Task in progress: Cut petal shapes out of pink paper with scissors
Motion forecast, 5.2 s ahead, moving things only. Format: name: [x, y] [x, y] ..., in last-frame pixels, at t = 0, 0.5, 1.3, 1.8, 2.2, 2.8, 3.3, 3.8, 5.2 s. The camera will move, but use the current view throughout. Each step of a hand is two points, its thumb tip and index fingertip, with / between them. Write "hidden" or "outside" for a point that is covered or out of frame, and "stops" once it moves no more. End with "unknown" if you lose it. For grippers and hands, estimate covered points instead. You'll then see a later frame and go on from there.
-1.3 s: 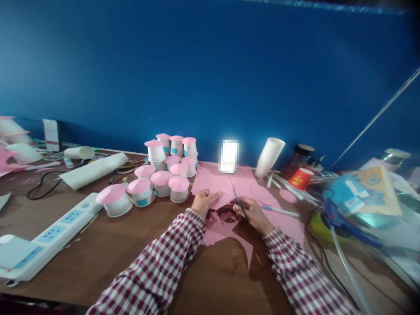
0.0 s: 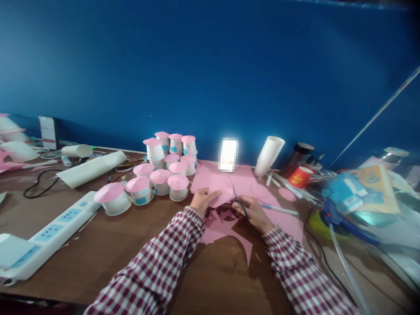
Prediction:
scissors: [236, 196] [236, 196] [235, 196] [245, 192] [252, 192] [246, 191] [243, 192] [244, 192] [231, 195]
small piece of pink paper: [222, 190] [222, 190] [221, 190] [227, 198] [232, 192] [224, 191] [222, 190] [222, 191] [217, 184]
left hand: [222, 191]/[218, 196] [222, 191]/[219, 196] [222, 190]/[219, 195] [228, 199]/[222, 202] [225, 192]/[224, 196] [232, 196]/[229, 196] [231, 197]/[228, 199] [230, 196]/[227, 198] [223, 189]/[221, 193]
right hand: [233, 203]/[232, 205] [233, 203]/[232, 205] [233, 202]/[233, 208] [237, 197]/[236, 190] [242, 192]/[244, 189] [235, 194]/[238, 189] [233, 196]/[236, 189] [232, 196]/[236, 188] [227, 203]/[223, 197]

